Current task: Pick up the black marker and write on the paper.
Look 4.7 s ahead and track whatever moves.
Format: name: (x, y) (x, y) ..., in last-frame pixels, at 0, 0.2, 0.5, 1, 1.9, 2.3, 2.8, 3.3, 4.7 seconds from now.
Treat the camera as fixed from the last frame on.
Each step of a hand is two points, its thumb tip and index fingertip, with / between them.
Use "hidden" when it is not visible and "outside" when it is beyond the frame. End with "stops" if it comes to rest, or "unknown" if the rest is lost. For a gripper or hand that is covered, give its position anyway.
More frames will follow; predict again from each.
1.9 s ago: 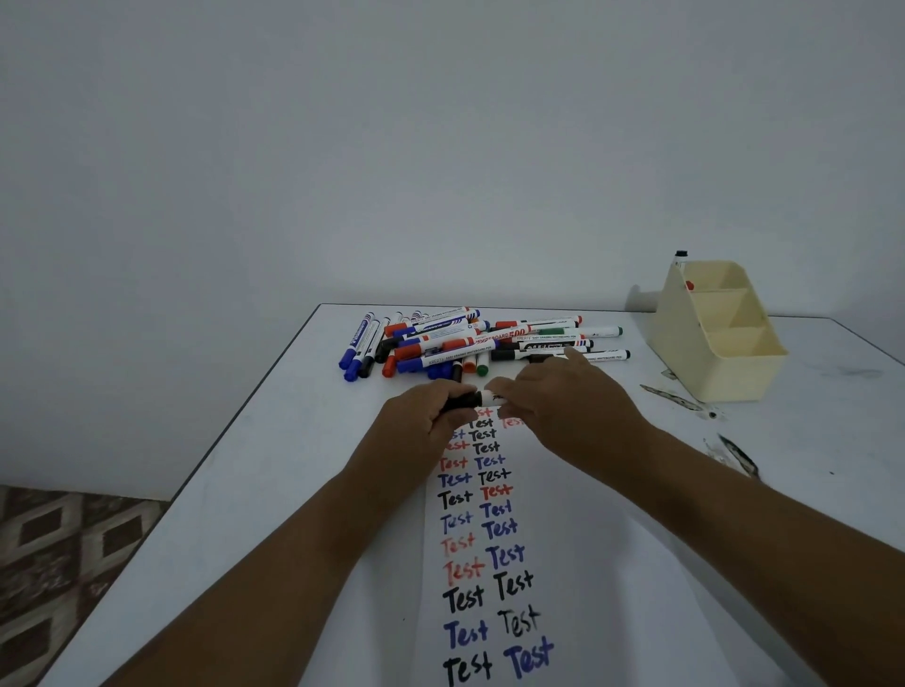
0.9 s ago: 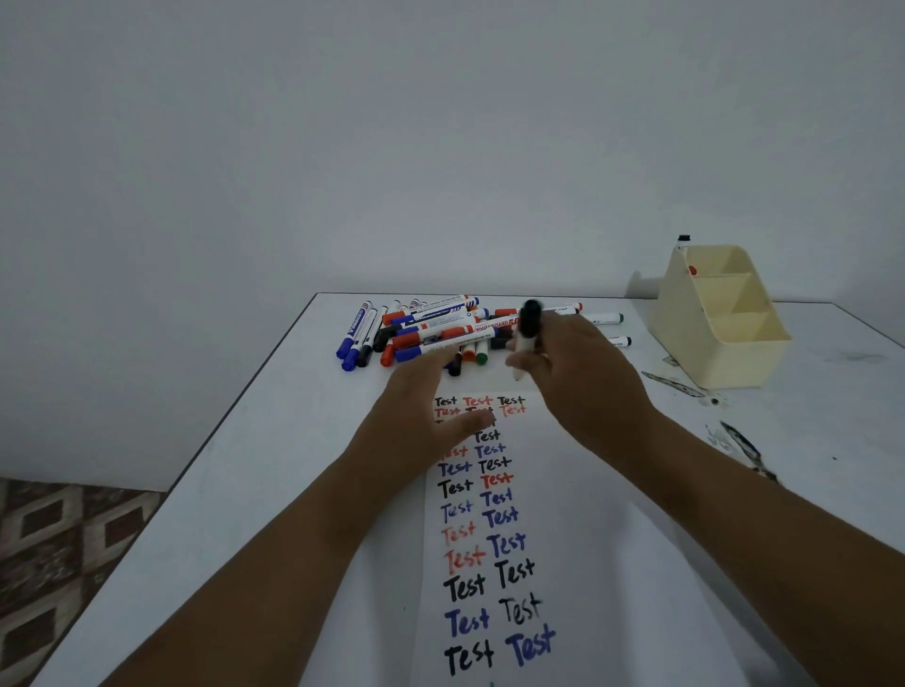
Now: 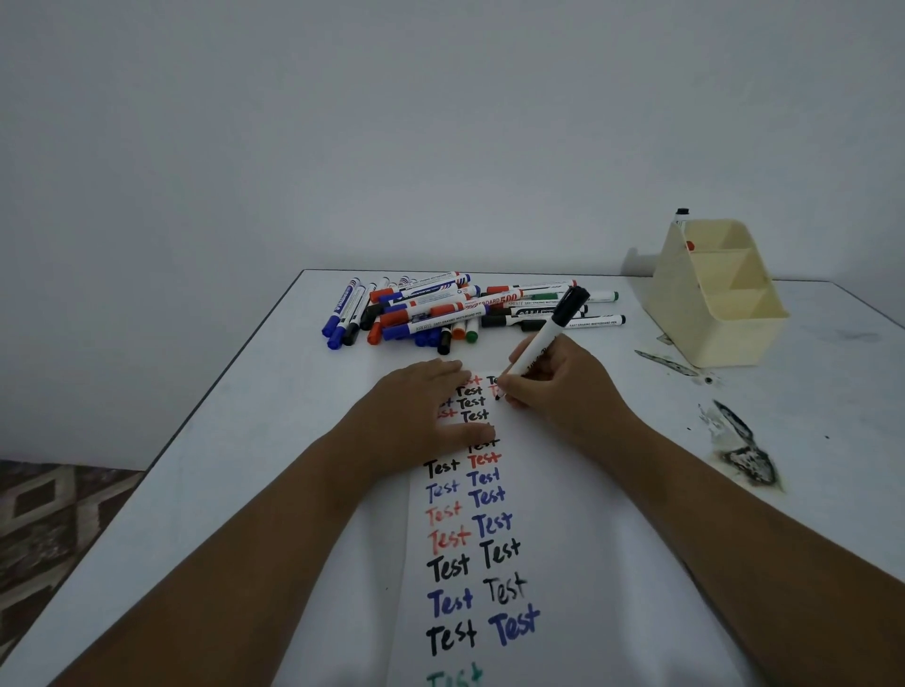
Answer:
black-capped white marker: (542, 340) (540, 340) (540, 342) (545, 341) (549, 338) (554, 335) (556, 322) (505, 365) (524, 357)
left hand: (493, 430)/(470, 367) (493, 430)/(470, 367) (493, 432)/(469, 367) (493, 434)/(471, 364) (492, 450)/(472, 366) (493, 452)/(472, 366) (495, 451)/(472, 358) (488, 404)/(474, 325) (457, 375)/(451, 360)
right hand: (497, 380)/(515, 359) (497, 384)/(514, 365) (496, 382)/(511, 362) (502, 382)/(519, 362) (513, 383)/(524, 363) (519, 380)/(530, 361) (518, 355)/(529, 348) (529, 378)/(541, 364) (518, 367)/(521, 349)

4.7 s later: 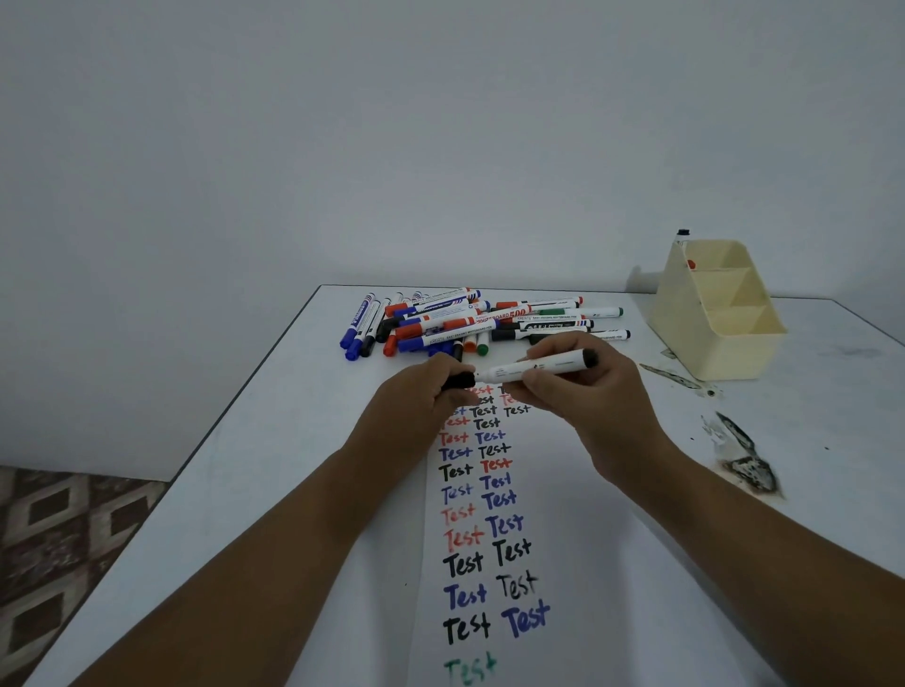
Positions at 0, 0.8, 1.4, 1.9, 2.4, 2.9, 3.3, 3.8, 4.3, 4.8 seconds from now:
black-capped white marker: (534, 367) (514, 386) (719, 198) (719, 241) (706, 256) (692, 257) stops
black whiteboard marker with stripes: (585, 336) (585, 336) (585, 336) (585, 336) (585, 336) (577, 335) (569, 343) (511, 356) (537, 361) (558, 348)
left hand: (471, 385)/(465, 370) (484, 396)/(475, 389) (501, 427)/(471, 363) (509, 437)/(479, 369) (510, 446)/(478, 368) (513, 442)/(478, 368) (505, 413)/(477, 356) (479, 373)/(473, 337) (502, 383)/(501, 375) (465, 369)/(465, 348)
right hand: (529, 377)/(532, 360) (500, 399)/(508, 379) (719, 191)/(746, 150) (738, 225)/(730, 216) (710, 258)/(708, 234) (612, 329)/(607, 325) (609, 337)/(601, 336) (530, 361)/(529, 345) (544, 361)/(521, 357) (542, 362)/(537, 345)

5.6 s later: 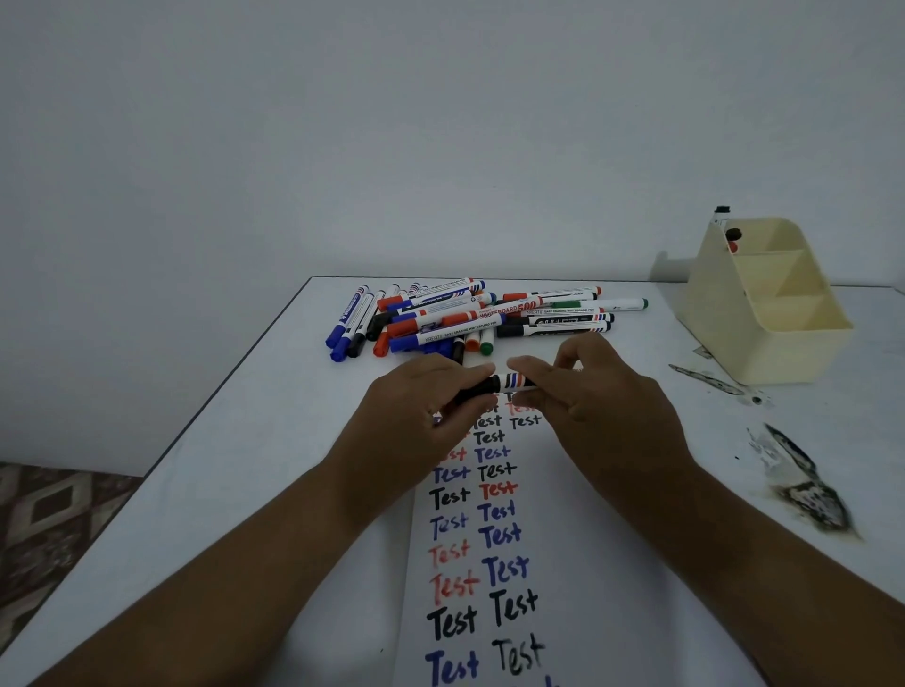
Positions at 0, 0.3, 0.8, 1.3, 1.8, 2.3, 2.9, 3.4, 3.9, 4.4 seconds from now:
black whiteboard marker with stripes: (520, 381) (517, 391) (512, 399) (508, 406) (508, 398) (612, 347) (576, 350) (575, 350) (577, 350) (582, 348)
left hand: (487, 395)/(489, 360) (490, 403)/(494, 370) (491, 402)/(495, 373) (499, 412)/(502, 390) (502, 464)/(487, 350) (493, 480)/(488, 385) stops
right hand: (521, 402)/(519, 361) (524, 413)/(528, 390) (528, 422)/(527, 400) (532, 431)/(530, 412) (513, 409)/(510, 385) (576, 341)/(584, 341) (519, 398)/(536, 380) (520, 400)/(537, 379) (526, 398)/(540, 381) (531, 396)/(545, 381)

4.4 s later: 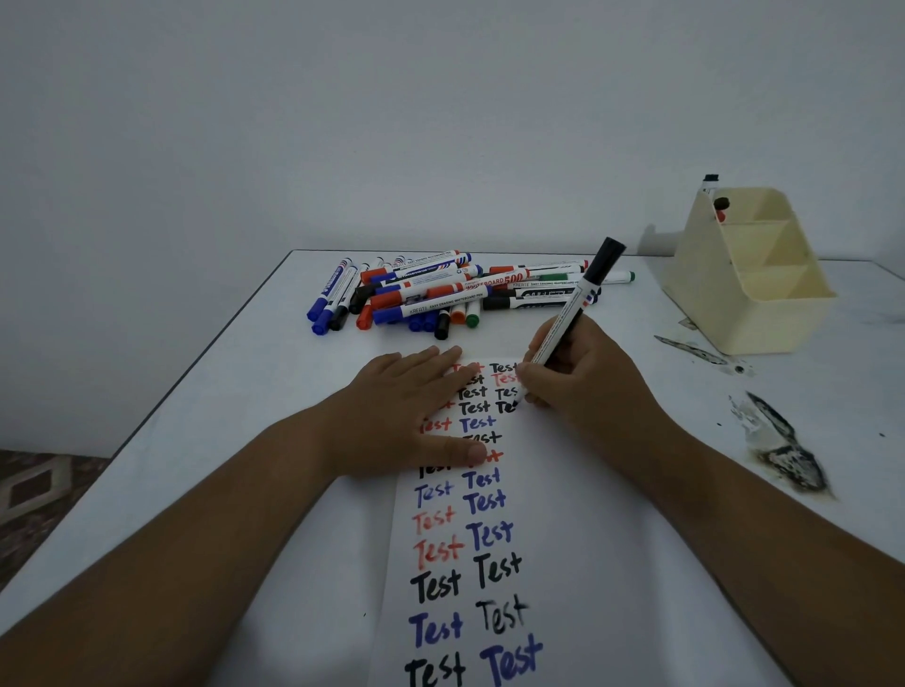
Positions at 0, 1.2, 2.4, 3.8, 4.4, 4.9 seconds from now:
black whiteboard marker with stripes: (570, 312) (578, 299) (495, 370) (529, 350) (524, 365) (539, 337)
left hand: (478, 452)/(476, 362) (482, 451)/(472, 352) (464, 372)/(470, 357) (468, 378)/(484, 307) (453, 356)/(459, 355) (494, 406)/(448, 306)
right hand: (518, 365)/(532, 349) (528, 343)/(538, 327) (512, 379)/(517, 356) (511, 366)/(511, 344) (494, 373)/(501, 357) (512, 351)/(527, 325)

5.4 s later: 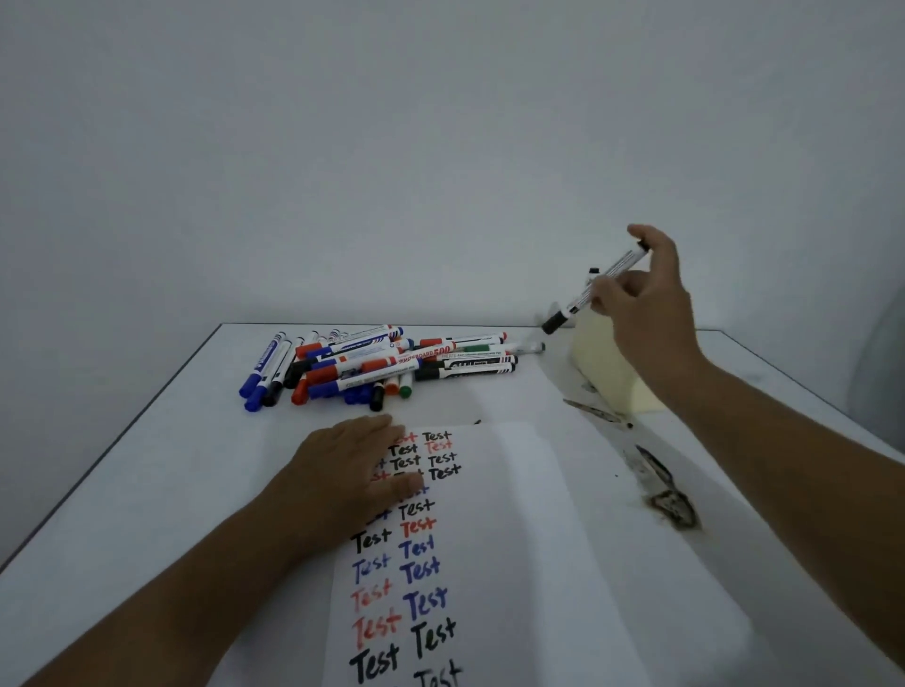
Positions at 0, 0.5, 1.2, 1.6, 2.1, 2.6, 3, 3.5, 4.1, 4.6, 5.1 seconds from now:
black whiteboard marker with stripes: (597, 286) (644, 270) (604, 285) stops
black whiteboard marker with stripes: (465, 370) (465, 370) (465, 370) (468, 382) (446, 395) (430, 403) (438, 402) (462, 393) (436, 423) (433, 431) (434, 418)
left hand: (421, 479)/(404, 421) (421, 474)/(403, 418) (421, 474)/(402, 418) (419, 475)/(401, 420) (408, 434)/(379, 367) (407, 426)/(404, 420) (409, 419)/(416, 403) (388, 431)/(405, 404) (403, 438)/(412, 408) (403, 430)/(413, 412) (424, 455)/(405, 377)
right hand: (602, 282)/(628, 232) (658, 263)/(653, 235) (507, 371)/(497, 353) (498, 377)/(491, 363) (473, 387)/(471, 374) (450, 397)/(433, 382) (466, 390)/(443, 382) (458, 402)/(454, 362) (459, 442)/(443, 408) (458, 457)/(447, 420) (448, 421)/(447, 398)

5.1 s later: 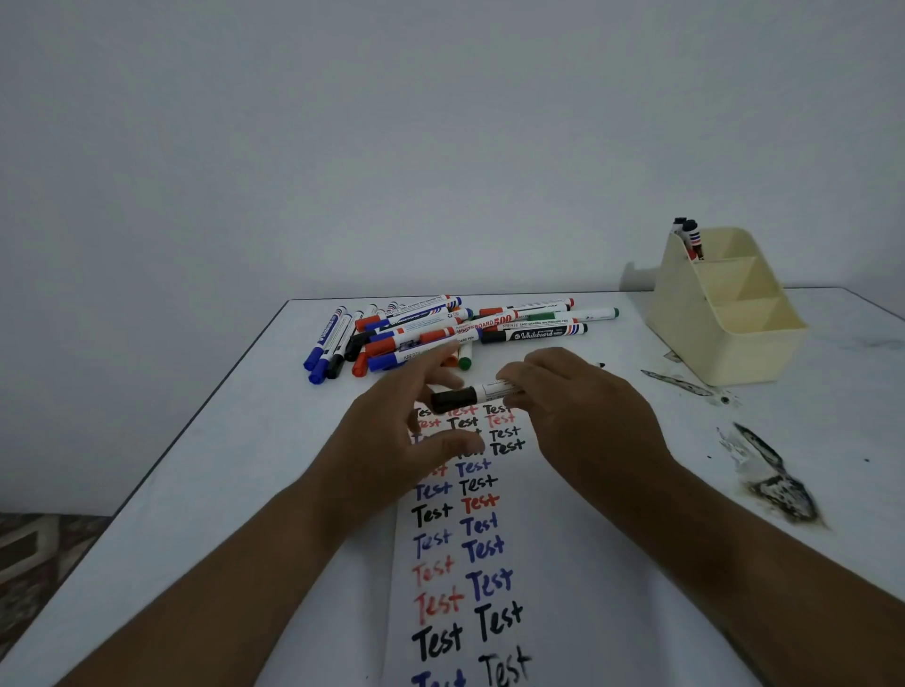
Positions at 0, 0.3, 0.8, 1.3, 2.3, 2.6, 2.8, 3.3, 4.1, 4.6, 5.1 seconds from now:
black whiteboard marker with stripes: (493, 391) (568, 350) (554, 367) (554, 369) (559, 362) (556, 361) (565, 358) (563, 356) (497, 389) (485, 408) (488, 405)
left hand: (484, 431)/(462, 348) (482, 474)/(467, 391) (480, 491)/(470, 405) (480, 491)/(471, 406) (477, 491)/(471, 406) (478, 490)/(471, 405) (477, 490)/(470, 407) (478, 491)/(471, 407) (468, 413)/(450, 333) (462, 411)/(461, 395) (475, 428)/(469, 374)
right hand: (509, 395)/(508, 371) (531, 360)/(540, 357) (504, 416)/(518, 394) (504, 418)/(520, 399) (516, 419)/(527, 400) (515, 420)/(525, 404) (521, 414)/(532, 398) (524, 416)/(533, 398) (523, 408)/(522, 379) (514, 415)/(518, 391) (522, 411)/(528, 392)

